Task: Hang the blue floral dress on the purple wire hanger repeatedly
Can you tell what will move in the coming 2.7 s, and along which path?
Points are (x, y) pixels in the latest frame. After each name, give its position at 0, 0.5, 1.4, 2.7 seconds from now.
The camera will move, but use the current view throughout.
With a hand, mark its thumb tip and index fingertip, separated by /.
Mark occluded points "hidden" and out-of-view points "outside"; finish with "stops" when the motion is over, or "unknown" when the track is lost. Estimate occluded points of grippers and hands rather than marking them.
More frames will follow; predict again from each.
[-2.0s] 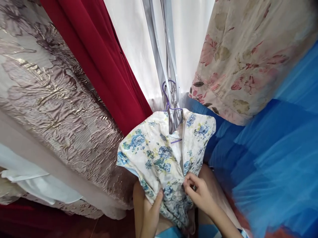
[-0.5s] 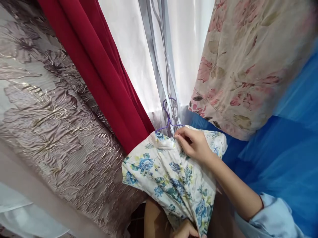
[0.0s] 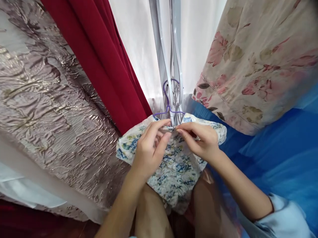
blue floral dress: (171, 164) (167, 159) (187, 182) (174, 172)
purple wire hanger: (169, 111) (169, 111) (169, 111) (163, 115)
left hand: (167, 137)/(169, 126) (145, 115)/(146, 116) (174, 173)/(181, 171) (133, 179)/(134, 189)
right hand: (180, 132)/(176, 132) (179, 155)/(173, 155) (180, 213)/(173, 178) (185, 121)/(190, 126)

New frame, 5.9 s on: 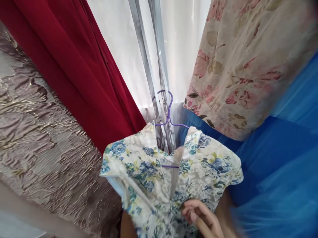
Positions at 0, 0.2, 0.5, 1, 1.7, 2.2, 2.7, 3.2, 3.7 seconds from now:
blue floral dress: (169, 185) (177, 177) (177, 174) (167, 166) (164, 162) (169, 160) (167, 159) (172, 165) (167, 164)
right hand: (190, 213)/(185, 205) (183, 198)/(180, 191) (171, 193)/(172, 194) (185, 198)/(188, 207) (180, 198)/(183, 210) (172, 139)/(172, 145) (177, 144)/(175, 148) (175, 145)/(179, 152) (182, 189)/(189, 196)

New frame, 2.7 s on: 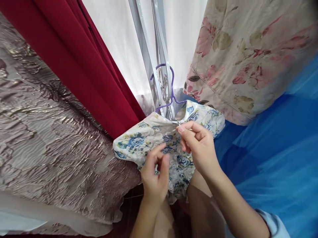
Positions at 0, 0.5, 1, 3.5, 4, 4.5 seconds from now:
blue floral dress: (169, 145) (174, 151) (167, 151) (224, 196) (210, 189) (169, 169)
left hand: (166, 158)/(164, 146) (171, 119)/(171, 123) (103, 136)/(105, 148) (206, 231)/(204, 210) (162, 208)/(163, 211) (109, 163)/(122, 164)
right hand: (179, 128)/(177, 134) (177, 131)/(181, 137) (183, 174)/(190, 180) (234, 178)/(231, 184) (225, 158)/(229, 160) (194, 128)/(192, 130)

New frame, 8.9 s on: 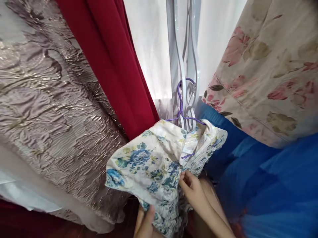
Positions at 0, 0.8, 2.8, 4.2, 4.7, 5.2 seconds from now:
blue floral dress: (164, 169) (171, 162) (181, 162) (235, 204) (227, 181) (193, 190)
left hand: (153, 201)/(156, 191) (179, 194)/(182, 201) (141, 161)/(141, 159) unknown
right hand: (178, 176)/(180, 182) (180, 188)/(184, 201) (188, 196)/(193, 205) (235, 168)/(231, 175) (238, 116)/(233, 123) (210, 125)/(204, 129)

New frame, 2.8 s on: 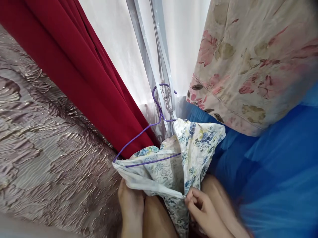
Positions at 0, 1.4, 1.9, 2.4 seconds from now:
blue floral dress: (174, 165) (225, 200) (217, 177) (184, 194)
right hand: (184, 200)/(190, 208) (221, 164)/(218, 172) (218, 113)/(216, 120) (192, 126)/(189, 130)

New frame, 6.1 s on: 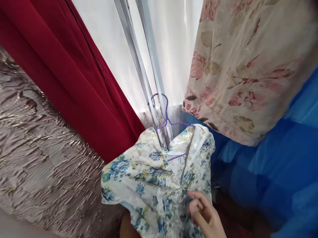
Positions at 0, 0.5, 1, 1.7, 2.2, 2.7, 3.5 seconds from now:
blue floral dress: hidden (160, 178) (159, 175) (169, 170) (166, 169) (163, 167) (161, 170)
right hand: (192, 203)/(189, 195) (180, 172)/(181, 173) (179, 184)/(181, 189) (180, 200)/(183, 212) (167, 149)/(169, 157) (171, 145)/(172, 152) (181, 184)/(182, 189)

